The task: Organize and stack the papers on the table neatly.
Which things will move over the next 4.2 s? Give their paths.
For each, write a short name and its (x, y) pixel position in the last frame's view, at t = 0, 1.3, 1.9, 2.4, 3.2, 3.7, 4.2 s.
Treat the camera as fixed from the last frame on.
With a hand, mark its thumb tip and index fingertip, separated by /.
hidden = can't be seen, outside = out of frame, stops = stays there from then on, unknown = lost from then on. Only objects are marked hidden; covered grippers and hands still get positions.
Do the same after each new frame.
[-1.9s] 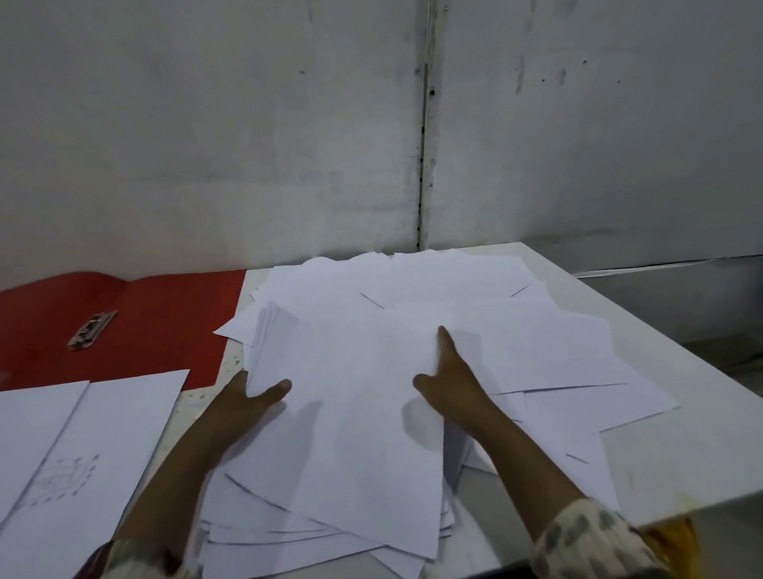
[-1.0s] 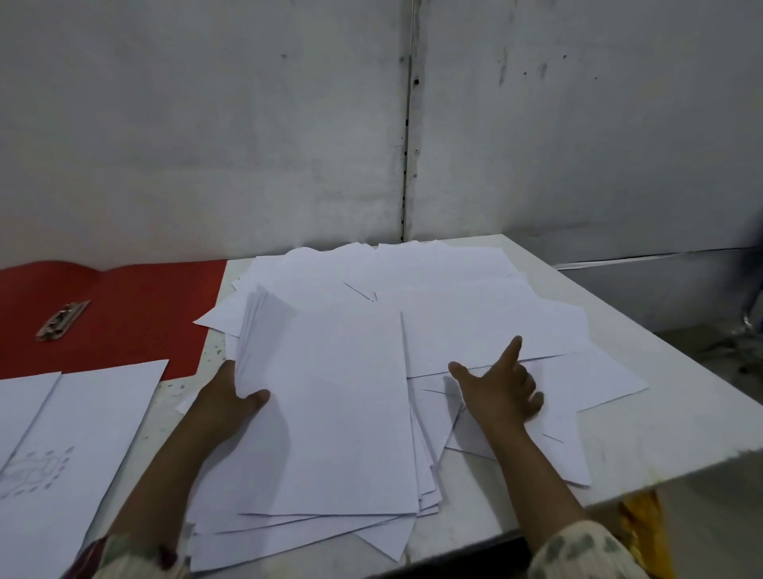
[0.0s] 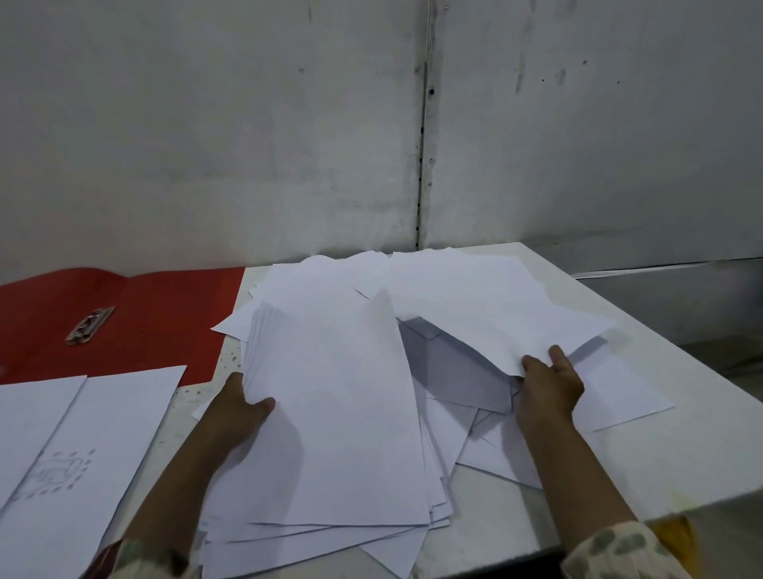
stack of white papers: (330, 420) (349, 407) (356, 410) (358, 404) (342, 419) stops
blank white sheet: (501, 328) (350, 385) hidden hidden hidden hidden hidden
blank white sheet: hidden (445, 283) (445, 283) (434, 271) (423, 319) (360, 395) (348, 411)
left hand: (273, 397)/(242, 376) (304, 370)/(269, 353) (299, 385)/(273, 361) (301, 381)/(273, 347) (283, 369)/(266, 360) (298, 354)/(262, 350) (299, 390)/(271, 367)
right hand: (519, 361)/(549, 347) (408, 371)/(409, 351) (437, 317)/(469, 303) (445, 291)/(454, 294) (476, 351)/(488, 334) (427, 408)/(407, 364) (391, 404)/(400, 337)

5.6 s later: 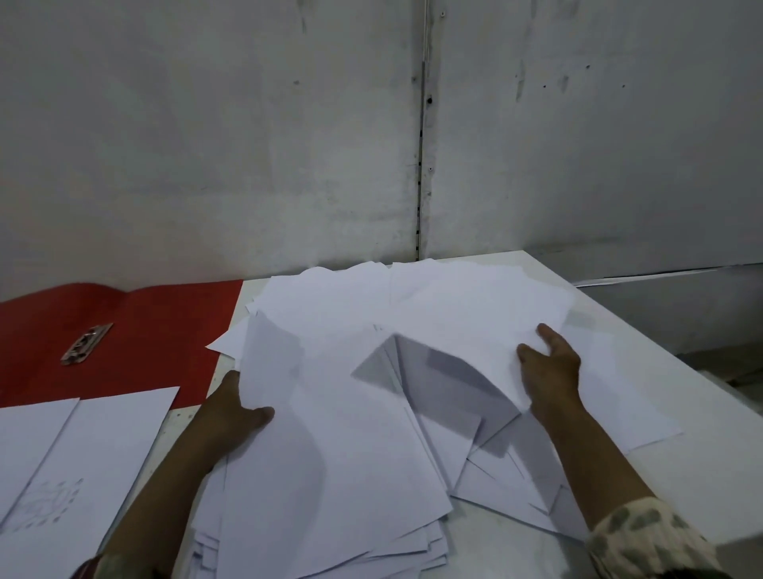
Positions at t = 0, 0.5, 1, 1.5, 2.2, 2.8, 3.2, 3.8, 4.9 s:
stack of white papers: (324, 448) (347, 451) (309, 438) (287, 445) (287, 440) (287, 455) (294, 442) (300, 419) (346, 430)
blank white sheet: (483, 325) (352, 419) hidden hidden hidden hidden hidden hidden hidden
blank white sheet: hidden hidden (406, 371) (409, 397) (455, 330) (281, 437) hidden hidden hidden
blank white sheet: hidden hidden hidden hidden (384, 417) (384, 417) (384, 417) (420, 333) (337, 407)
left hand: (275, 410)/(254, 384) (286, 380)/(266, 377) (248, 413)/(224, 377) (224, 418)/(201, 385) (229, 418)/(200, 386) (233, 409)/(192, 393) (235, 421)/(205, 388) (240, 392)/(224, 364) (299, 389)/(273, 377)
right hand: (523, 346)/(541, 324) (413, 383)/(424, 356) (400, 400)/(420, 365) (431, 383)/(430, 388) (523, 358)/(527, 352) (369, 396)/(370, 382) (420, 374)/(468, 348) (518, 322)/(523, 319) (407, 376)/(408, 379)

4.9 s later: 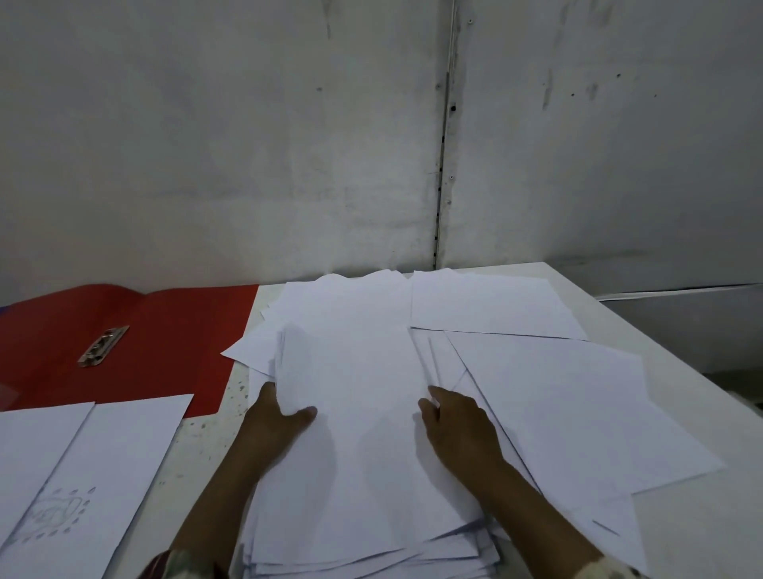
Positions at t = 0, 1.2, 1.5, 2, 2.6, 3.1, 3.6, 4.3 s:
stack of white papers: (361, 448) (368, 423) (370, 423) (369, 426) (348, 443) (370, 430) (370, 389) (386, 312)
blank white sheet: (491, 304) (500, 298) (512, 307) (505, 335) (428, 396) (369, 419) hidden hidden
left hand: (315, 403)/(288, 388) (315, 386)/(296, 372) (316, 387)/(295, 372) (316, 385)/(295, 372) (307, 362)/(286, 364) (325, 388)/(297, 374) (324, 348)/(301, 329) (326, 281)/(292, 245)
right hand: (426, 393)/(426, 397) (483, 307)/(494, 315) (515, 326)/(523, 326) (516, 363)/(530, 354) (492, 386)/(502, 363) (433, 398)/(432, 392) (424, 363)/(439, 360) (455, 280)/(468, 250)

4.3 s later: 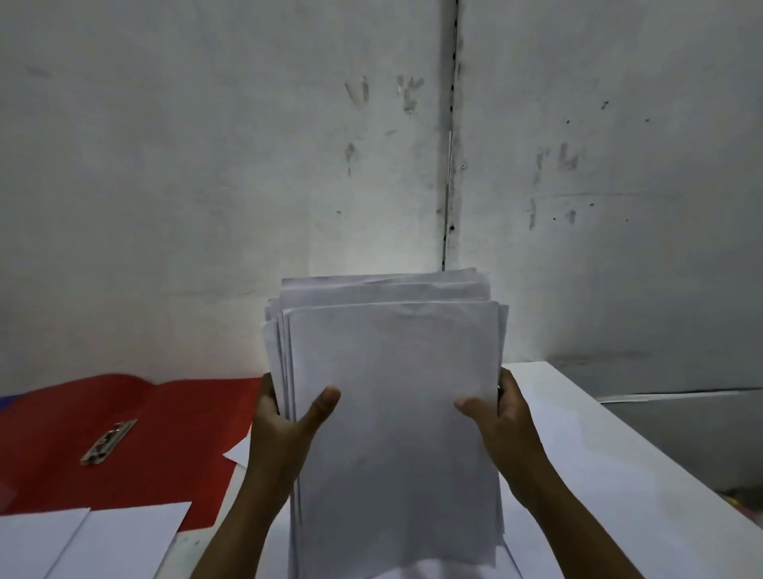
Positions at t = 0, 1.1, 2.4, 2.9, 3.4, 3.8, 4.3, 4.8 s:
stack of white papers: (391, 427) (404, 427) (407, 430) (401, 432) (403, 429) (402, 440) (401, 441) (395, 496)
left hand: (340, 406)/(309, 360) (343, 309)/(332, 285) (370, 389)/(332, 354) (333, 415)/(318, 381) (330, 434)/(327, 399) (330, 444)/(326, 409) (332, 456)/(327, 422) (329, 462)/(329, 465)
right hand: (456, 394)/(467, 366) (476, 322)/(474, 288) (466, 375)/(481, 346) (466, 408)/(478, 382) (473, 435)/(468, 399) (475, 450)/(469, 415) (472, 465)/(461, 426) (452, 477)/(444, 464)

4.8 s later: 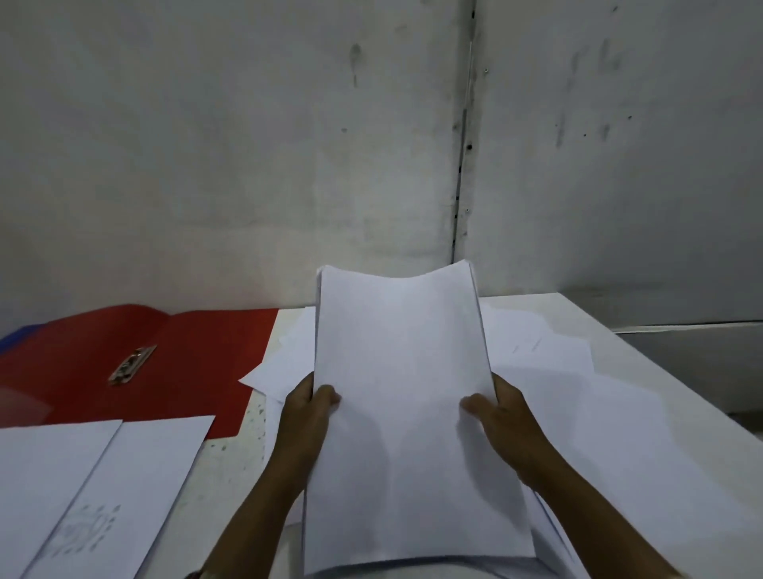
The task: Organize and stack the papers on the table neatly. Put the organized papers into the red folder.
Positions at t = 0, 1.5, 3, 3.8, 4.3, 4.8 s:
stack of white papers: (408, 412) (370, 473) (406, 500) (379, 501) (383, 445) (392, 375)
decorated DOKUMEN cover sheet: (101, 513) (110, 493) (361, 469) (374, 482) (379, 434) (387, 371)
left hand: (342, 381)/(342, 384) (146, 462)/(134, 468) (430, 417)/(430, 439) (316, 443)/(285, 428) (316, 417)/(309, 394) (317, 363)/(306, 334)
right hand: (464, 395)/(455, 383) (426, 446)/(421, 444) (456, 401)/(447, 412) (419, 429)/(445, 388) (441, 411)/(430, 390) (453, 350)/(469, 326)

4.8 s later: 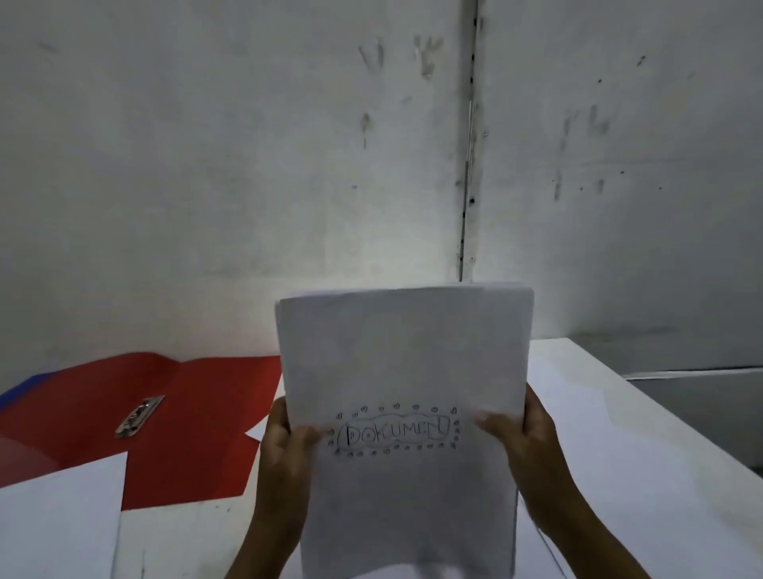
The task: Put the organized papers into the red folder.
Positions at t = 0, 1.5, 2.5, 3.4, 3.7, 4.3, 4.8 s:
stack of white papers: (405, 432) (130, 542) outside outside outside outside outside
decorated DOKUMEN cover sheet: (403, 432) (127, 535) outside outside outside outside outside
white sheet with plain handwriting: (57, 531) (57, 531) (57, 531) outside outside outside outside
left hand: (331, 419)/(320, 389) (28, 529)/(53, 515) outside outside outside outside outside
right hand: (466, 404)/(481, 380) (232, 508)/(223, 503) outside outside outside outside outside

